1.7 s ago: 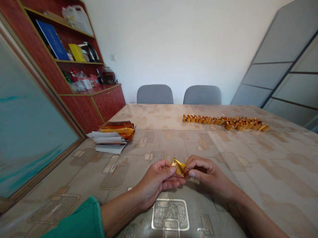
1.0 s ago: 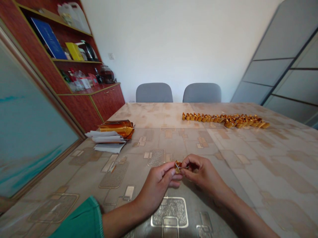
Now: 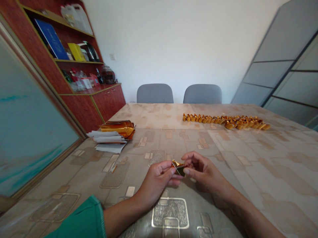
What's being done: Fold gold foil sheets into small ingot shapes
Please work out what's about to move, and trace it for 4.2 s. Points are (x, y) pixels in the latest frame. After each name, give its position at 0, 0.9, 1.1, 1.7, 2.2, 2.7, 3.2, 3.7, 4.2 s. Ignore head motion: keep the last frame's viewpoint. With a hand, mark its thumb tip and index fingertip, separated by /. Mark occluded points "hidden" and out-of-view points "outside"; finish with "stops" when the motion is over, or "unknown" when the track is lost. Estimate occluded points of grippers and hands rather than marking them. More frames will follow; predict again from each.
folded gold foil ingot: (179, 168) (179, 169) (180, 167) (181, 164) (184, 169) (183, 176) (186, 181) (182, 180) (181, 176)
left hand: (181, 169)/(182, 171) (178, 168)/(173, 166) (179, 165)/(173, 161) (179, 164)/(175, 166) (180, 168)/(175, 169) (180, 173)/(174, 174) (181, 178)/(182, 178) (177, 177)/(176, 166) (181, 174)/(175, 170)
right hand: (183, 169)/(182, 165) (177, 176)/(184, 178) (177, 171)/(187, 175) (176, 169)/(181, 172) (176, 172)/(183, 175) (190, 164)/(180, 176) (192, 172)/(194, 182) (187, 171)/(190, 181) (184, 168)/(193, 180)

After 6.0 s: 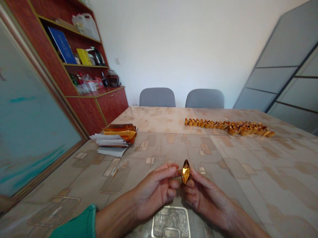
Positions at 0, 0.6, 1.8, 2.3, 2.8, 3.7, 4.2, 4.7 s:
folded gold foil ingot: (186, 173) (184, 173) (182, 181) (182, 181) (210, 154) (231, 134) (227, 129) (228, 131)
left hand: (178, 171)/(178, 170) (180, 176)/(179, 170) (182, 179)/(181, 173) (184, 181)/(182, 176) unknown
right hand: (191, 170)/(185, 175) (187, 188)/(187, 183) (190, 175)/(189, 190) (189, 176)/(191, 190) (182, 180)/(183, 163) (232, 136)/(231, 139) (226, 128)/(226, 131) (200, 143)/(197, 146)

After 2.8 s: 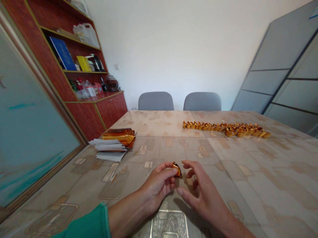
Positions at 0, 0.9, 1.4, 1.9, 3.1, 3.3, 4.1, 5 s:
folded gold foil ingot: (207, 157) (228, 136) (224, 132) stops
gold foil sheet with white back: hidden hidden hidden (116, 134) (191, 193) (188, 212) (187, 201) (185, 200)
right hand: (179, 184)/(180, 166) (229, 138)/(228, 141) (223, 130)/(223, 133) (197, 146)/(194, 149) (201, 197)/(191, 188) (206, 222)/(192, 213) (202, 198)/(202, 206) (201, 193)/(209, 205)

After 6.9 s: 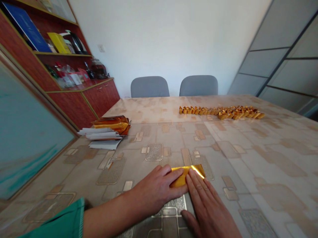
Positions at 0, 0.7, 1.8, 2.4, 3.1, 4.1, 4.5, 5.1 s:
gold foil sheet with white back: (183, 176) (183, 177) (186, 178) (185, 180) (188, 179) (189, 174) stops
left hand: (179, 194)/(191, 187) (168, 194)/(181, 191) (167, 210)/(176, 193) (173, 197)/(175, 189) (172, 186)/(170, 186) (170, 175)/(169, 176) (170, 174)/(170, 178) (174, 181)/(173, 182)
right hand: (185, 204)/(184, 176) (198, 214)/(188, 188) (190, 201)/(185, 179) (199, 194)/(193, 183) (177, 186)/(176, 192) (181, 176)/(184, 188) (182, 175)/(184, 186) (180, 176)/(182, 181)

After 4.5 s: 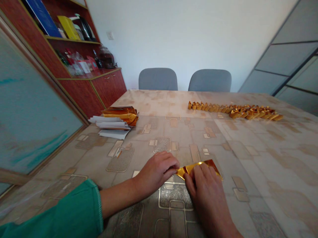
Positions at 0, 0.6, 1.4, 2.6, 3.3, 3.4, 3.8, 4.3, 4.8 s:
gold foil sheet with white back: (197, 171) (196, 170) (193, 171) (190, 179) (192, 178) (192, 178) (187, 173) (186, 171) (184, 172)
left hand: (178, 168)/(177, 172) (182, 175)/(180, 176) (180, 188)/(186, 181) (191, 170)/(187, 172) (187, 173)/(188, 170) (185, 172)/(189, 169) (187, 204)/(178, 186) (175, 189)/(174, 190) (173, 185)/(171, 188)
right hand: (189, 170)/(191, 182) (187, 171)/(189, 176) (189, 179)/(185, 172) (198, 201)/(191, 196) (200, 180)/(189, 176) (199, 179)/(189, 177) (196, 179)/(189, 178) (187, 180)/(188, 183) (185, 178)/(192, 183)

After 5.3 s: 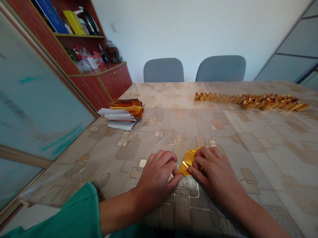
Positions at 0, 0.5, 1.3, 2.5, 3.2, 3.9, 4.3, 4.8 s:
gold foil sheet with white back: (189, 162) (190, 160) (192, 162) (194, 158) (185, 156) stops
left hand: (179, 176)/(175, 177) (188, 182)/(189, 179) (199, 206)/(195, 177) (189, 173)/(190, 171) (176, 173)/(182, 166) (173, 177)/(182, 163) (175, 181)/(183, 163) (175, 182)/(182, 163)
right hand: (190, 167)/(194, 171) (187, 168)/(197, 169) (198, 160)/(191, 157) (211, 158)/(204, 149) (186, 185)/(180, 164) (184, 169)/(185, 155) (187, 168)/(189, 153) (182, 168)/(186, 151)

